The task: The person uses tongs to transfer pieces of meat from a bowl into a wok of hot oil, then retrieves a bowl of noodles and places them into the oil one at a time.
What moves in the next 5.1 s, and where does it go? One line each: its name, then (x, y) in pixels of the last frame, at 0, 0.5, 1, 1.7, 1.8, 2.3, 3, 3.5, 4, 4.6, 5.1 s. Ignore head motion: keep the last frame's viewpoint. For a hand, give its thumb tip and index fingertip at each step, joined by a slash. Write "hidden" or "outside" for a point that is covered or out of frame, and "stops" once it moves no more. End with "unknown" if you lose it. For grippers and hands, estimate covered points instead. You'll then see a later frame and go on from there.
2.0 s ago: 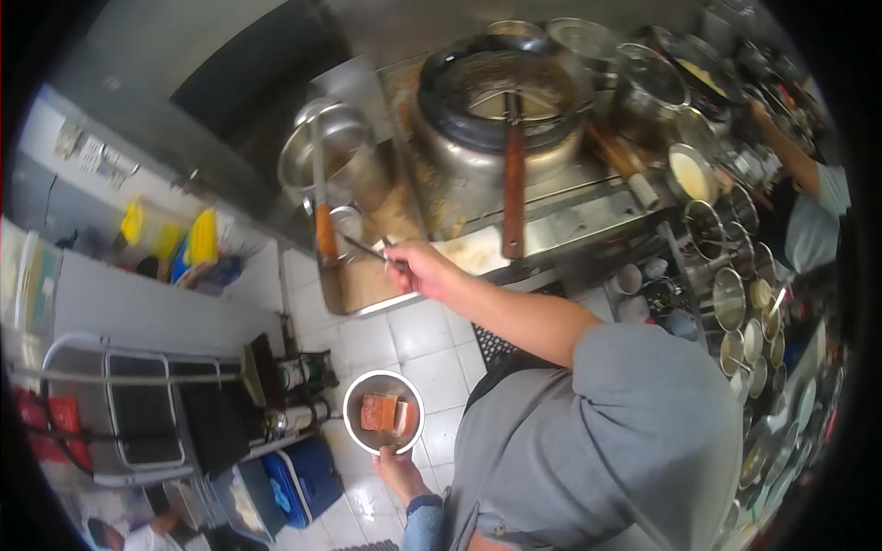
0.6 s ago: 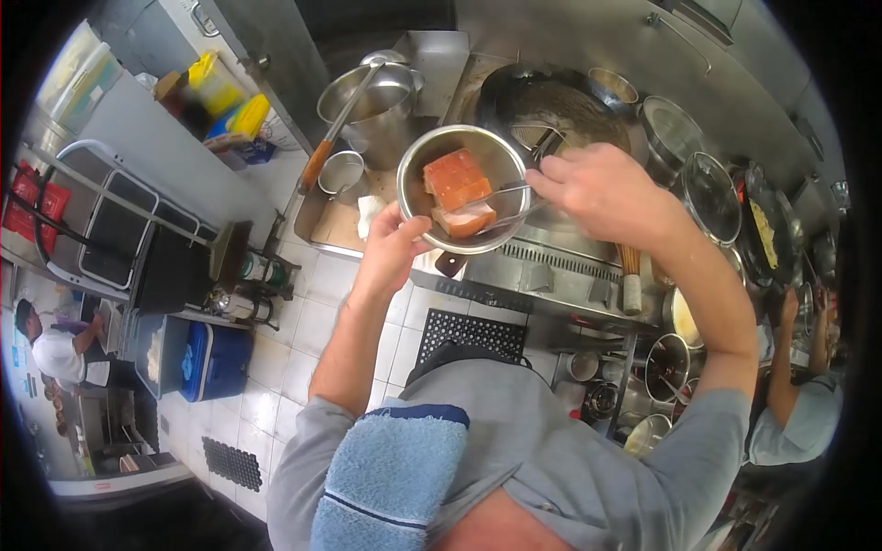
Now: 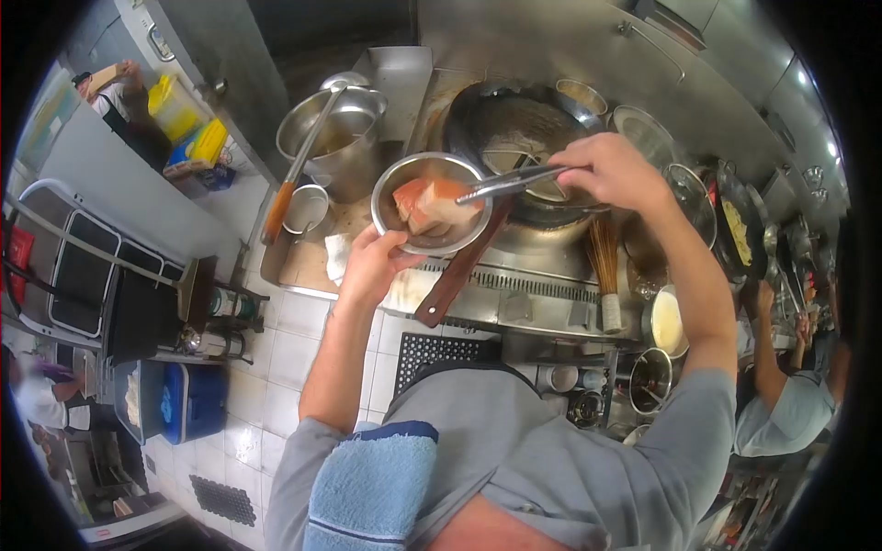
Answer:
steel mixing bowl: (431, 204) (463, 185) (425, 198) (446, 191) (446, 184) (457, 171) (451, 192) (470, 180) (496, 158) (452, 173) (504, 206)
metal tongs: (513, 180) (539, 113) (551, 44) (497, 183) (516, 163) (587, 128) (494, 178) (519, 175) (585, 77) (576, 62) (536, 195)
pork belly piece: (446, 204) (511, 124) (515, 126) (515, 126) (515, 126) (515, 126) (515, 126) (515, 126) (515, 126) (515, 126) hidden
pork belly piece: (424, 228) (415, 225) (410, 222) (454, 208) (456, 190) (561, 140) (553, 141) (553, 141) (553, 141) (553, 141) hidden
pork belly piece: (409, 196) (404, 202) (395, 205) (438, 189) (429, 183) (421, 188) (445, 187) (467, 190) (543, 76) (540, 114) hidden
pork belly piece: hidden hidden hidden hidden hidden hidden hidden hidden (473, 182) (435, 203) (488, 214)
left hand: (401, 232)/(407, 221) (401, 248)/(401, 230) (389, 249)/(391, 230) (416, 226)/(422, 210) (413, 220)/(419, 206) (405, 224)/(410, 207) (418, 225)/(427, 208) (439, 221)/(444, 206) (444, 204)/(448, 187) (409, 230)/(411, 216) (454, 239)/(462, 220)
right hand: (568, 179)/(560, 162) (563, 114)/(566, 107) (597, 54)/(588, 35) (554, 179)/(547, 170) (572, 155)/(568, 147) (615, 128)/(615, 124) (559, 179)/(538, 163) (559, 177)/(555, 159) (626, 86)/(624, 75) (606, 73)/(608, 58) (584, 203)/(580, 185)

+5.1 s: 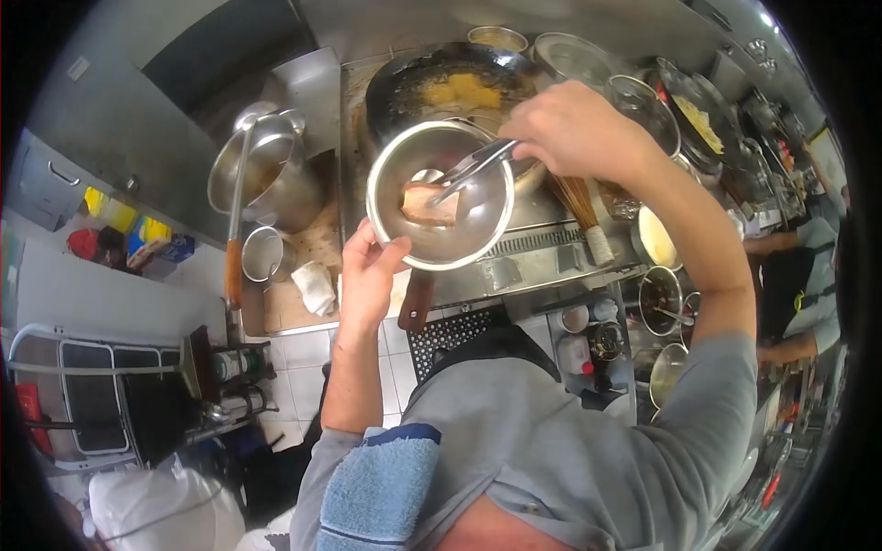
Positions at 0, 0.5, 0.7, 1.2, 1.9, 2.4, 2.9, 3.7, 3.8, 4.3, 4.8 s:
steel mixing bowl: (440, 194) (448, 216) (450, 274) (286, 420) (334, 434) (579, 531) outside outside outside hidden hidden
metal tongs: (475, 163) (553, 82) (545, 91) (339, 194) (270, 271) stops
pork belly piece: (430, 204) (532, 99) (534, 109) hidden hidden hidden hidden hidden hidden hidden hidden
fine mesh skimmer with metal handle: (642, 116) (642, 116) (642, 116) (642, 116) (642, 116) (642, 116) (642, 116) (642, 116) (642, 116) (642, 116) (581, 51)
wire strainer with wooden handle: (420, 287) (420, 287) (420, 287) (420, 287) (420, 287) (420, 287) (420, 287) (420, 287) (420, 287) (420, 287) (496, 164)
left hand: (405, 241)/(407, 218) (365, 283)/(356, 258) (358, 347)/(342, 319) (309, 433)/(301, 418) (329, 433)/(333, 419) (560, 495)/(563, 491) (555, 550)/(558, 545) (559, 299)/(557, 294) (566, 296)/(564, 291) (542, 351)/(540, 351) (398, 332)/(391, 317)
right hand: (530, 155)/(519, 136) (582, 73)/(581, 67) (570, 81)/(567, 75) (374, 186)/(385, 172) (286, 356)/(285, 338) outside/(552, 549) outside (606, 476)/(607, 469) (618, 461)/(618, 452) (727, 267)/(700, 255) (660, 192)/(651, 169)

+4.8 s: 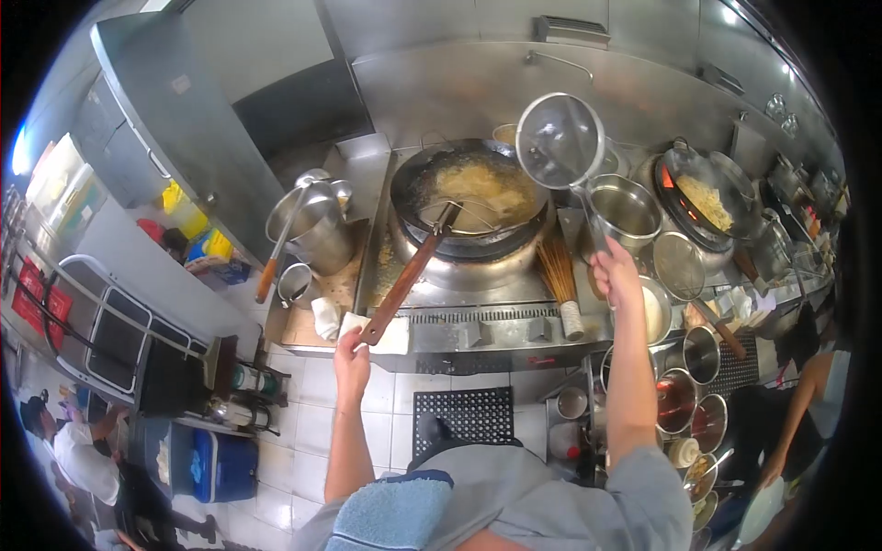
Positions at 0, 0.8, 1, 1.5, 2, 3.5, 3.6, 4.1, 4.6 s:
fine mesh skimmer with metal handle: (560, 141) (458, 186) (460, 183) (502, 148) (485, 168) (509, 166) (514, 154) (539, 137) (538, 139)
wire strainer with wooden handle: (441, 229) (432, 222) (433, 221) (439, 219) (437, 225) (434, 227) (434, 226) (421, 188) (452, 197)
left hand: (365, 348)/(363, 336) (360, 307)/(367, 273) (362, 302)/(369, 267) (380, 305)/(389, 266) (372, 316)/(383, 278) (372, 313)/(378, 279) (371, 311)/(377, 277) (385, 288)/(383, 253) (406, 273)/(414, 247)
right hand: (601, 254)/(598, 236) (524, 221)/(517, 202) (530, 209)/(520, 191) (579, 212)/(570, 185) (543, 209)/(538, 192) (574, 237)/(570, 214) (583, 234)/(581, 210) (593, 237)/(598, 214) (581, 252)/(587, 232)

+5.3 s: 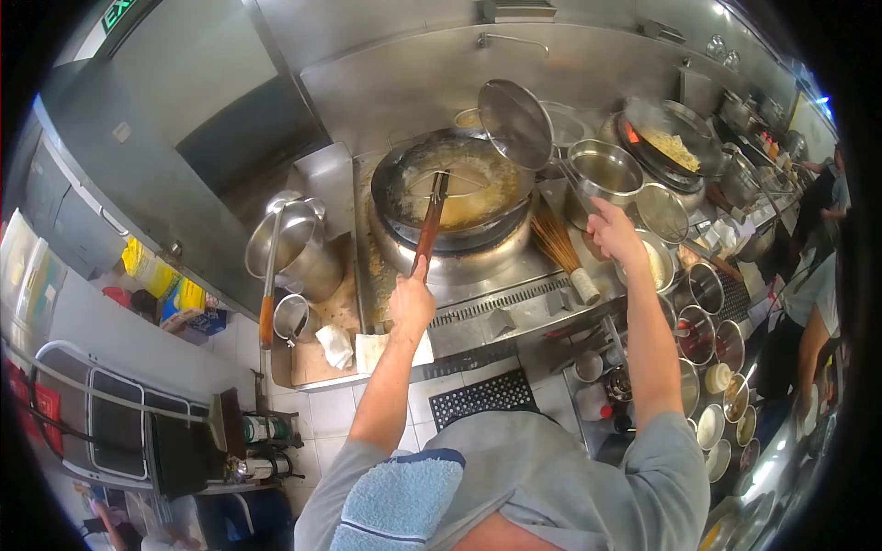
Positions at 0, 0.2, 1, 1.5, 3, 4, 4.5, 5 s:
fine mesh skimmer with metal handle: (515, 124) (515, 125) (500, 126) (439, 128) (445, 133) (516, 121) (519, 117) (462, 134)
left hand: (420, 287)/(420, 255) (421, 290)/(421, 259) (422, 320)/(413, 286) (383, 364)/(382, 345) (425, 337)/(441, 315) (412, 326)/(407, 286) (421, 326)/(415, 286) (430, 333)/(409, 301)
right hand: (593, 219)/(590, 200) (592, 217)/(590, 197) (568, 184)/(562, 173) (521, 165)/(517, 167) (513, 172)/(509, 167) (584, 210)/(578, 201) (580, 197)/(576, 194) (526, 181)/(526, 184)

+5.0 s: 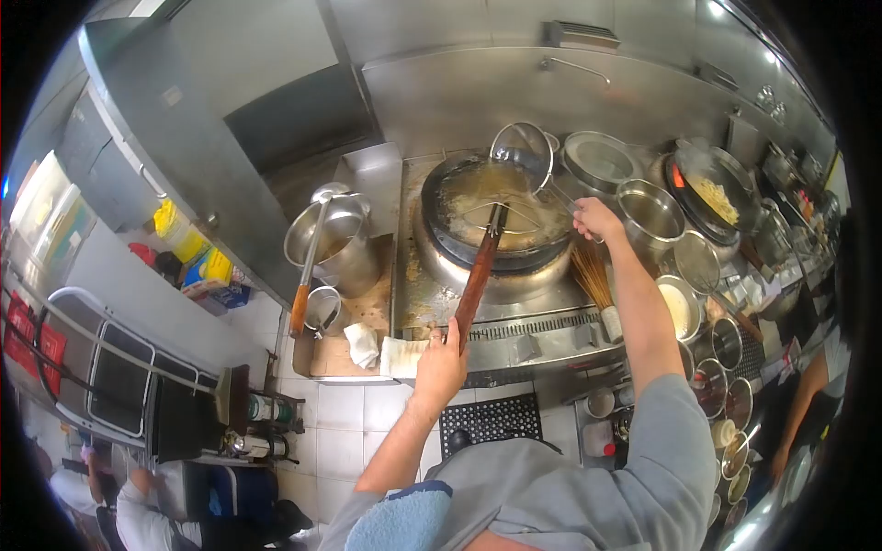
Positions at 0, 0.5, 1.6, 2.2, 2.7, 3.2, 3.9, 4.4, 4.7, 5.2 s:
fine mesh skimmer with metal handle: (521, 157) (481, 165) (445, 131) (429, 148) (430, 93) (653, 202) hidden hidden hidden (652, 200)
left hand: (463, 349)/(448, 315) (464, 355)/(451, 324) (408, 227)/(411, 227) (399, 195)/(398, 198) (424, 182)/(429, 186) (674, 284)/(677, 281) outside outside outside (583, 516)/(580, 514)
right hand: (576, 214)/(575, 217) (520, 216)/(518, 218) (489, 353)/(481, 321) (543, 511)/(544, 506) (607, 530)/(602, 528) outside outside unknown

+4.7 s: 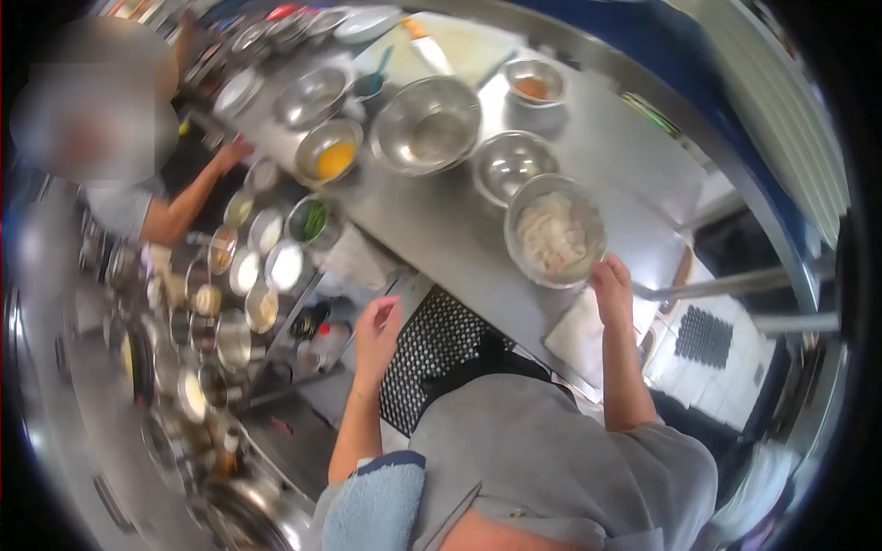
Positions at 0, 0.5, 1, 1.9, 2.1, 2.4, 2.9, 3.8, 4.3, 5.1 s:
metal tongs: hidden hidden outside outside outside outside (250, 482) (243, 453) (240, 445) (241, 425)
wire strainer with wooden handle: (250, 544) (250, 544) (250, 544) (250, 544) (250, 544) (250, 544) (250, 544) outside outside outside
small metal bowl of pale battered strips: (554, 231) (285, 463) (331, 542) outside outside outside (323, 529) (268, 530) stops
left hand: (399, 312)/(396, 302) (279, 459)/(283, 456) (369, 538)/(365, 532) (499, 541)/(498, 541) (484, 547)/(481, 547) (448, 549)/(443, 549) (351, 522)/(349, 520) outside outside outside
right hand: (596, 261)/(597, 267) (313, 386)/(319, 383) (276, 512)/(281, 511) outside outside outside (260, 472)/(258, 469) (255, 441)/(249, 438) (253, 432)/(249, 427) (254, 415)/(251, 411)

